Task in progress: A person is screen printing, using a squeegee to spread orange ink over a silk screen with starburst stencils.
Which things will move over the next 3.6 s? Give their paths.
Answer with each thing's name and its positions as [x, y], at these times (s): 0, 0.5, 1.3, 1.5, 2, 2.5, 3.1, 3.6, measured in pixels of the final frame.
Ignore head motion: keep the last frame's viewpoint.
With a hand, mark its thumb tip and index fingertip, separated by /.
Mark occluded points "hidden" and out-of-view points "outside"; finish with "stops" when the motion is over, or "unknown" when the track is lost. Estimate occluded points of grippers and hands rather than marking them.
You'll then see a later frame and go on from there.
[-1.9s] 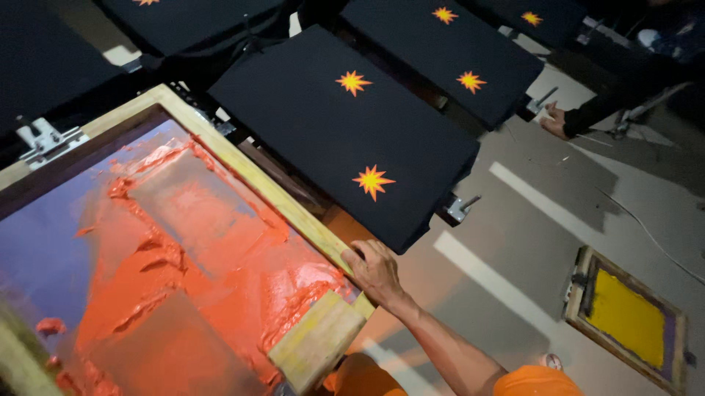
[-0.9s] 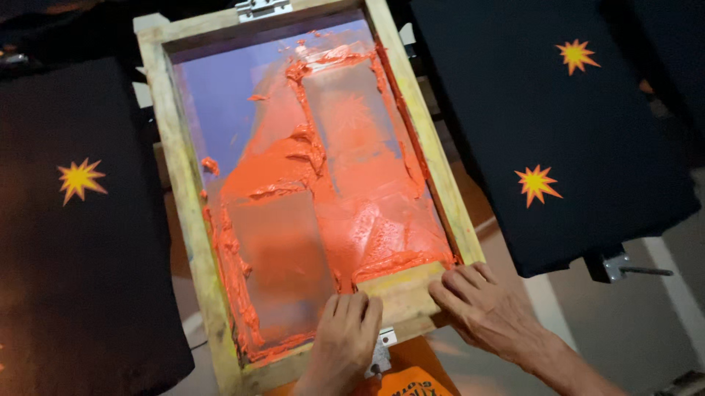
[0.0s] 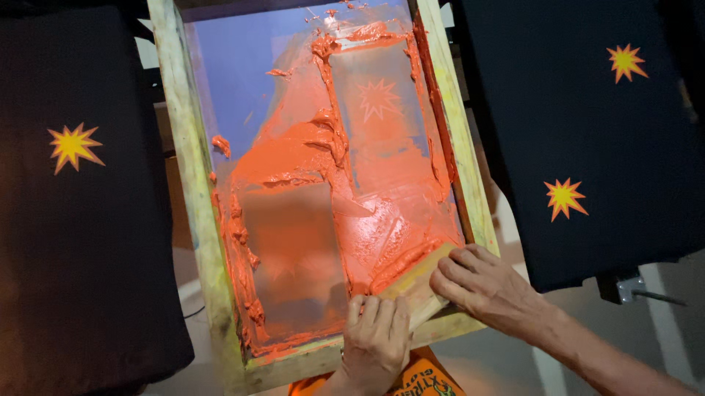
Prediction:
wooden squeegee: [416, 293] [342, 197] [434, 239] [443, 245] [362, 118] [278, 164] [268, 162] [268, 156]
left hand: [414, 327]/[405, 305] [323, 220]/[318, 204] [302, 267]/[297, 242] [235, 302]/[232, 291] [207, 334]/[205, 328] [204, 285]/[202, 279] [204, 324]/[208, 316] outside
right hand: [443, 293]/[438, 283] [372, 205]/[374, 200] [431, 265]/[460, 233] [439, 271]/[471, 244] [365, 143]/[380, 126] [291, 183]/[279, 173] [276, 181]/[265, 157] [278, 170]/[255, 156]

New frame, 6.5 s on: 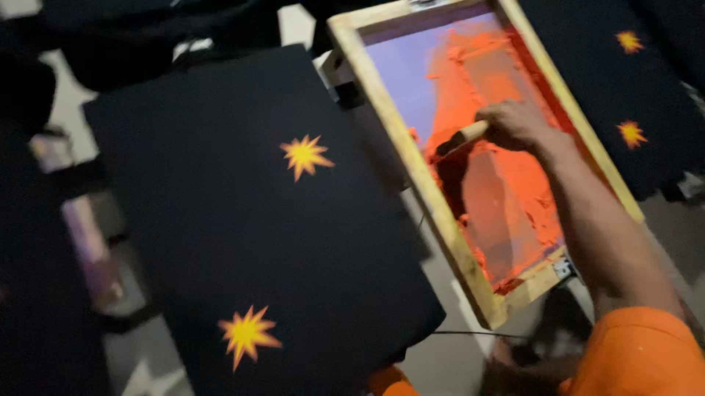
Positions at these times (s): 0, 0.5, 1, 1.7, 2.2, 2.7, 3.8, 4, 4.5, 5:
wooden squeegee: [471, 134] [473, 135] [458, 136] [454, 146] [460, 151] [482, 191] [456, 141] [467, 174] [501, 222] [495, 199]
right hand: [485, 144]/[485, 136] [489, 135]/[480, 137] [474, 147]/[471, 131] [477, 165]/[476, 148] [480, 163]/[475, 147] [506, 206]/[505, 192] [480, 154]/[473, 140] [493, 188]/[489, 172] [515, 233]/[520, 217] [509, 206]/[505, 197]

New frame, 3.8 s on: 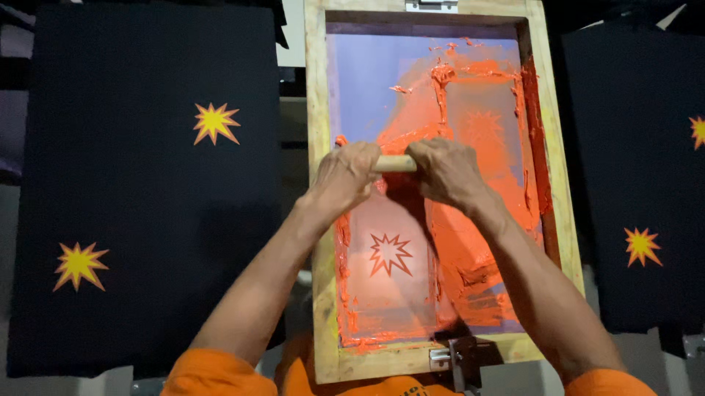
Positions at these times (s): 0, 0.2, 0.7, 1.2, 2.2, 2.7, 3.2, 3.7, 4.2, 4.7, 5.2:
wooden squeegee: [392, 165] [393, 207] [399, 276] [398, 247] [402, 320] [391, 237] [394, 181] [400, 316] [389, 216] [393, 187] [392, 281]
left hand: [370, 182]/[371, 174] [370, 222]/[372, 218] [380, 288]/[376, 289] [377, 256]/[381, 254] [380, 334]/[380, 332] [380, 245]/[377, 246] [379, 201]/[373, 188] [381, 324]/[377, 332] [374, 230]/[372, 236] [379, 206]/[376, 194] [370, 292]/[370, 294]
right hand: [424, 191]/[418, 172] [427, 235]/[425, 216] [422, 296]/[431, 280] [423, 262]/[419, 251] [405, 331]/[428, 316] [410, 244]/[411, 241] [401, 198]/[421, 182] [406, 323]/[430, 323] [408, 234]/[411, 232] [410, 207]/[420, 192] [396, 288]/[416, 285]

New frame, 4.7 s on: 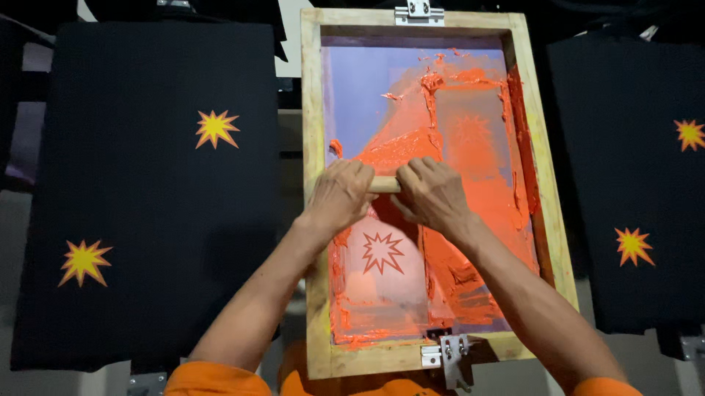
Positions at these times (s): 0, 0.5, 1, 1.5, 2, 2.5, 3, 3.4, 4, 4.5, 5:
wooden squeegee: [383, 185] [381, 274] [468, 272] [494, 282] [491, 79] [483, 99] [477, 86] [487, 165] [473, 66] [475, 110] [493, 142]
left hand: [370, 203]/[366, 191] [361, 286]/[360, 287] [444, 293]/[443, 283] [485, 305]/[469, 289] [476, 96]/[475, 85] [468, 116]/[464, 108] [462, 108]/[460, 92] [469, 180]/[466, 171] [452, 92]/[456, 72] [455, 135]/[454, 120] [474, 157]/[467, 151]
right hand: [401, 204]/[409, 189] [385, 281]/[405, 277] [466, 286]/[495, 281] [501, 303]/[516, 284] [493, 102]/[510, 87] [499, 116]/[509, 104] [476, 100]/[500, 87] [488, 173]/[510, 162] [474, 85]/[492, 68] [478, 125]/[500, 110] [496, 154]/[520, 142]

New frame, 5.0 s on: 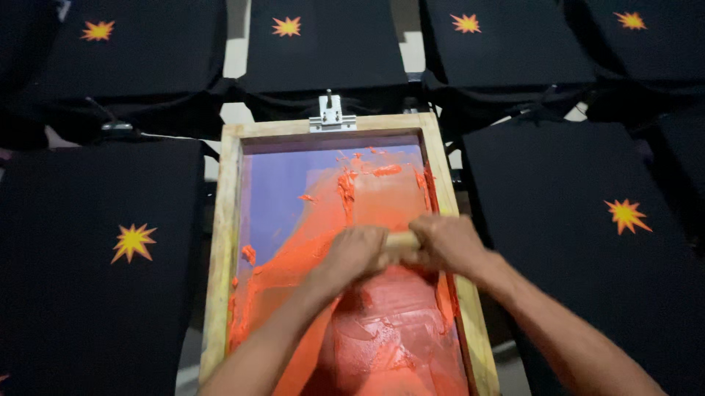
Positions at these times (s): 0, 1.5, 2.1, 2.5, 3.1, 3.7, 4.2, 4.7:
wooden squeegee: [400, 242] [400, 280] [380, 207] [384, 180] [392, 244] [387, 187] stops
left hand: [384, 258]/[376, 252] [383, 302]/[378, 293] [367, 222]/[365, 221] [368, 202]/[367, 191] [374, 265]/[373, 256] [369, 214]/[373, 200] [369, 210]/[371, 196] [373, 206]/[372, 195]
right hand: [403, 254]/[425, 242] [406, 295]/[420, 279] [395, 226]/[397, 219] [399, 200]/[401, 181] [394, 259]/[408, 240] [402, 203]/[408, 197] [404, 207]/[406, 188] [387, 201]/[407, 185]

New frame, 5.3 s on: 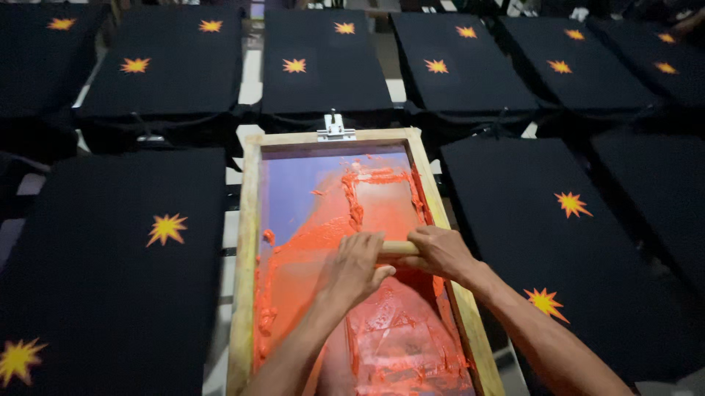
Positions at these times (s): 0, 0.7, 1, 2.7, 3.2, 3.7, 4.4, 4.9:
wooden squeegee: [397, 251] [421, 296] [426, 293] [401, 267] [384, 189] [364, 206] [295, 370] outside
wood-framed silk screen with orange ink: [350, 264] [355, 256] [356, 258] hidden hidden [369, 264] stops
left hand: [388, 278]/[381, 250] outside outside unknown
right hand: [408, 266]/[414, 250] [438, 312]/[433, 305] [444, 311]/[438, 300] [426, 284]/[415, 268] [397, 199]/[395, 189] [386, 227]/[381, 211] [298, 393]/[312, 370] outside

